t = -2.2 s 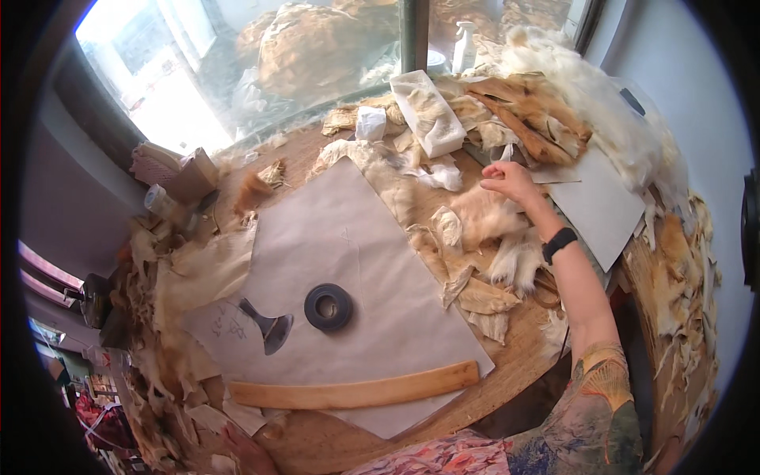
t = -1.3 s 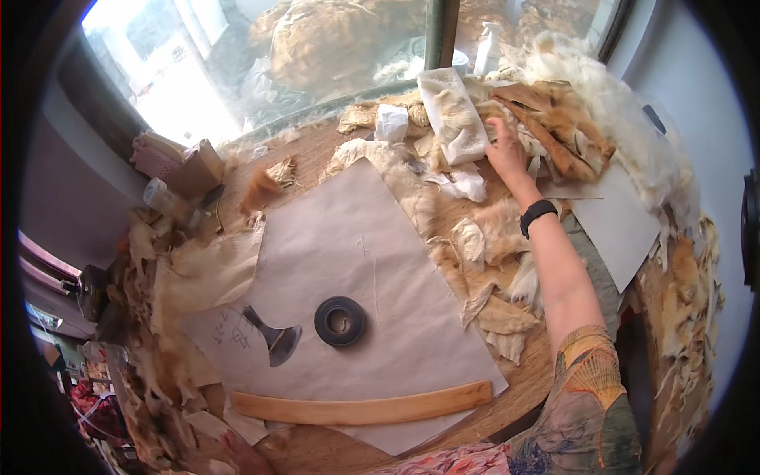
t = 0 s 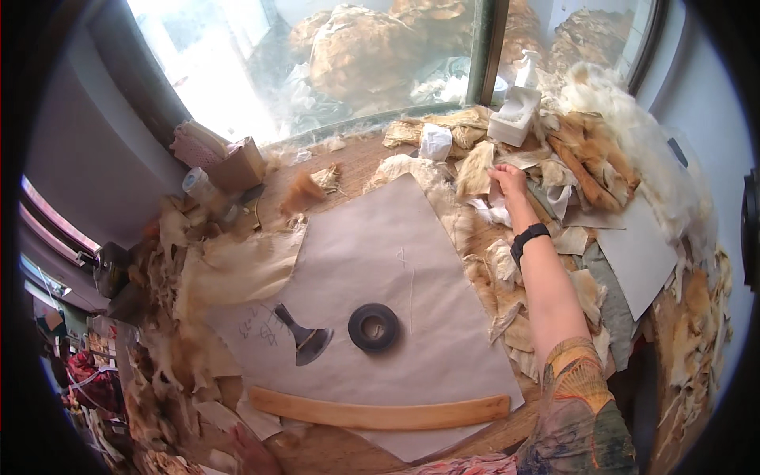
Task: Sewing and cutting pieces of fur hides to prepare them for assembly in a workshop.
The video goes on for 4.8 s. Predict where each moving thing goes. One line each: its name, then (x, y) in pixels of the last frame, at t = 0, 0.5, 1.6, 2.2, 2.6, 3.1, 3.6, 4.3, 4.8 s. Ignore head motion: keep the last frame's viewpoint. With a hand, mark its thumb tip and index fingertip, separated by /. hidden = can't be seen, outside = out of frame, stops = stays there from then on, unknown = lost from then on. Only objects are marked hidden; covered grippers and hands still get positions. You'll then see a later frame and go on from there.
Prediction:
small cream fur scrap: (475, 170) (499, 245) (338, 390) (350, 388) (353, 385) (348, 389) stops
large ragged tan fur piece: hidden hidden (156, 379) (177, 375) (174, 375) (116, 392) (135, 402) stops
cream-backed brown fur piece: hidden hidden hidden hidden hidden hidden hidden (203, 395) (173, 381)
left hand: (255, 441)/(244, 424) (255, 435)/(240, 422) (185, 369)/(178, 359) (170, 370)/(167, 366) (166, 369)/(168, 368) (107, 399)/(106, 397) (155, 382)/(152, 380) (185, 405)/(183, 402) (159, 397)/(157, 392)
right hand: (486, 172)/(492, 172) (498, 233)/(491, 226) (351, 400)/(345, 383) (359, 397)/(353, 374) (364, 393)/(359, 374) (357, 396)/(352, 376) stops

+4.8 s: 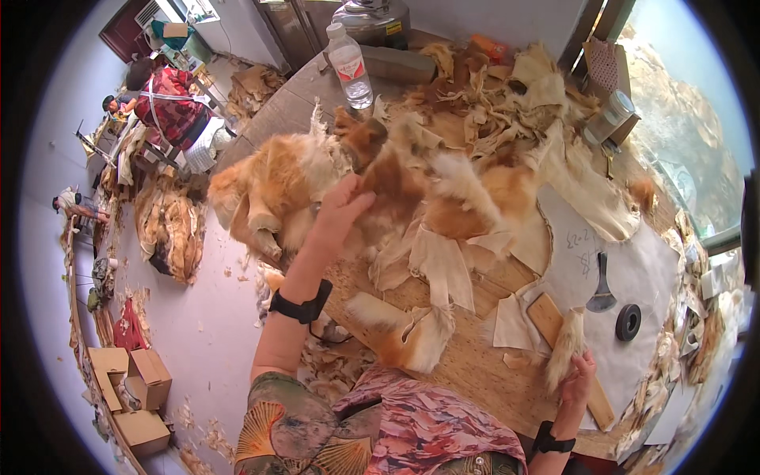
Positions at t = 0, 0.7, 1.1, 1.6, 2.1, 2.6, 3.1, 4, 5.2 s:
cream-backed brown fur piece: (386, 190) (381, 178) (382, 164) (364, 226) (359, 249) (476, 139) (488, 157) stops
dark brown fur scrap: (360, 134) (360, 134) (360, 134) (360, 134) (360, 134) (360, 134) (368, 133) hidden (394, 137)
left hand: (371, 198)/(372, 189) (361, 177)/(360, 177) (365, 170)/(366, 164) (349, 214)/(358, 220) (347, 227)/(357, 235) (433, 151)/(427, 118) (359, 151)/(368, 138) (438, 92)/(435, 76) (383, 152)/(384, 133)
right hand: (574, 358)/(577, 340) (574, 358)/(578, 340) (573, 357)/(577, 342) (572, 359)/(576, 343) (575, 357)/(577, 339) (574, 358)/(578, 342) (574, 360)/(577, 345) (567, 364)/(570, 353) (570, 364)/(572, 351)

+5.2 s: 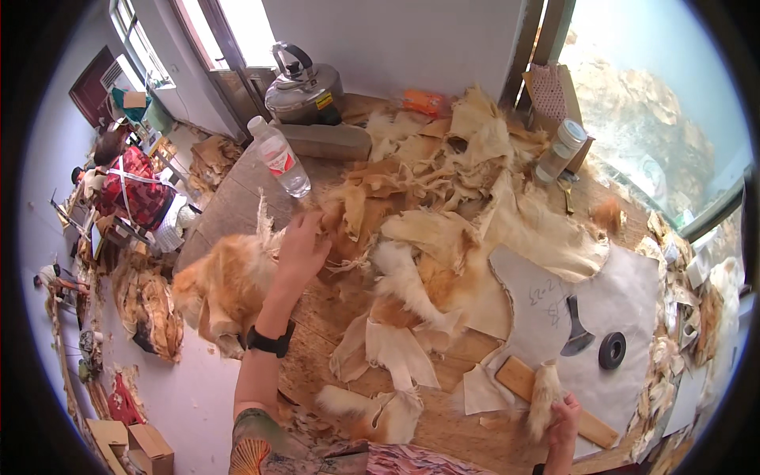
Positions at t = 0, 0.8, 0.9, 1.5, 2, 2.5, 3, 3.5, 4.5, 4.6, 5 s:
small cream fur scrap: (544, 399) (540, 405) (539, 405) (541, 395) (540, 384) (522, 410) (555, 194) stops
dark brown fur scrap: (338, 220) (352, 211) stops
orange and white fur piece: (374, 412) (374, 412) (374, 412) (374, 412) (374, 412) (370, 402) (297, 356) stops
flat beige hide piece: (399, 354) (399, 354) (399, 354) (399, 354) (391, 333) (375, 330) (375, 330) (367, 330) (363, 343) stops
ragged pale hide scrap with thin strips: hidden (417, 156) (420, 155) (423, 287) (443, 322) (443, 322) (443, 322) (441, 321) (431, 399) (424, 410) (432, 404)
left hand: (326, 243)/(324, 223) (430, 167)/(420, 146) (429, 168)/(423, 152) (379, 311)/(388, 301) (376, 380)/(376, 370) (408, 430)/(416, 416) (325, 367)/(327, 351) (368, 384)/(375, 370) (428, 412)/(430, 381) (424, 405)/(428, 379) (421, 394)/(422, 384)
right hand: (556, 405)/(556, 392) (554, 411)/(556, 398) (553, 411)/(555, 399) (552, 403)/(554, 394) (552, 397)/(552, 386) (533, 425)/(529, 405) (546, 327)/(545, 304) (439, 349)/(445, 333) (462, 410)/(456, 388) (475, 406)/(473, 383) (448, 419)/(447, 413)

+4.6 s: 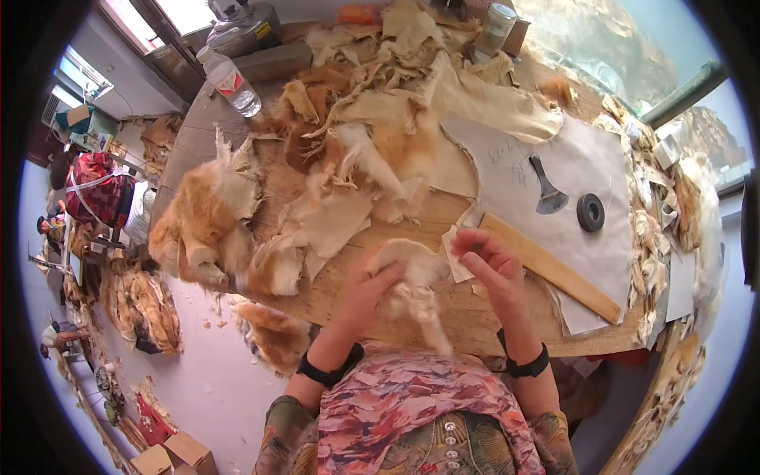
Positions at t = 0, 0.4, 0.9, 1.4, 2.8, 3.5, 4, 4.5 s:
ragged pale hide scrap with thin strips: (410, 279) (419, 279) (427, 269) (424, 273) (428, 270) (412, 277) (396, 273) (398, 281)
left hand: (408, 271)/(406, 244) (405, 270)/(404, 262) (412, 248)/(412, 229) (414, 289)/(429, 270) (415, 285)/(429, 267) (397, 279)/(408, 264) (405, 267)/(401, 244) (414, 270)/(409, 246)
right hand: (461, 260)/(452, 239) (439, 292)/(437, 288) (445, 304)/(449, 297) (487, 287)/(491, 274) (461, 271)/(453, 262) (595, 262)/(597, 252) (656, 231)/(652, 224) (602, 174)/(599, 172)

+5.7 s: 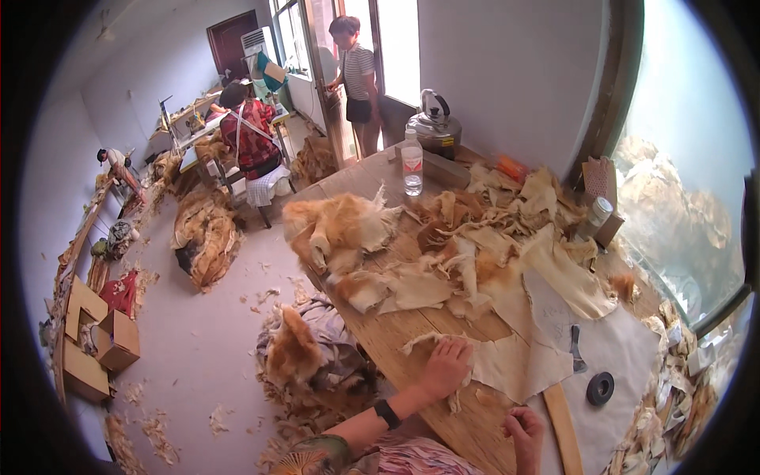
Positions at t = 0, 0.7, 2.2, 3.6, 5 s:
ragged pale hide scrap with thin strips: (442, 354) (447, 351) (447, 351) (444, 369) (421, 356)
left hand: (468, 366)/(469, 345) (474, 400)/(470, 408) (463, 407)/(458, 416) (444, 367)/(451, 358) (426, 346)/(438, 336)
right hand: (509, 418)/(510, 416) (500, 399)/(497, 398) (559, 434)/(564, 417) (586, 391)/(584, 387) (639, 452)/(639, 451)

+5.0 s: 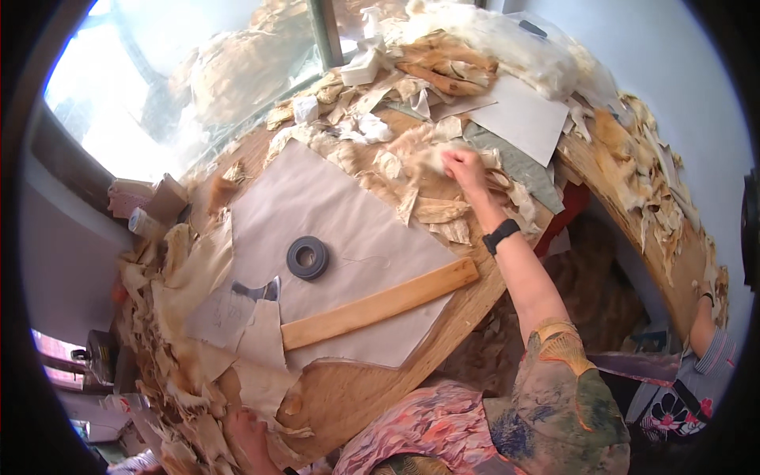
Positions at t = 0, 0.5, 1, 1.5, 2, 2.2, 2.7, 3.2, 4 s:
scissors: hidden (459, 178) (495, 175) (376, 295) (293, 415) (295, 416) (296, 416) (297, 415) (304, 416)
left hand: (263, 429)/(251, 419) (262, 433)/(244, 418) (264, 418)/(240, 405) (266, 425)/(261, 415) (271, 435)/(265, 422) (273, 433)/(266, 421) (272, 434)/(268, 423) (276, 435)/(270, 430) (272, 434)/(266, 430)
right hand: (441, 163)/(440, 160) (466, 178)/(466, 171) (503, 186)/(501, 169) (386, 313)/(378, 295) (317, 435)/(291, 406) (318, 437)/(292, 409) (316, 436)/(295, 408) (317, 435)/(296, 406) (322, 432)/(302, 409)

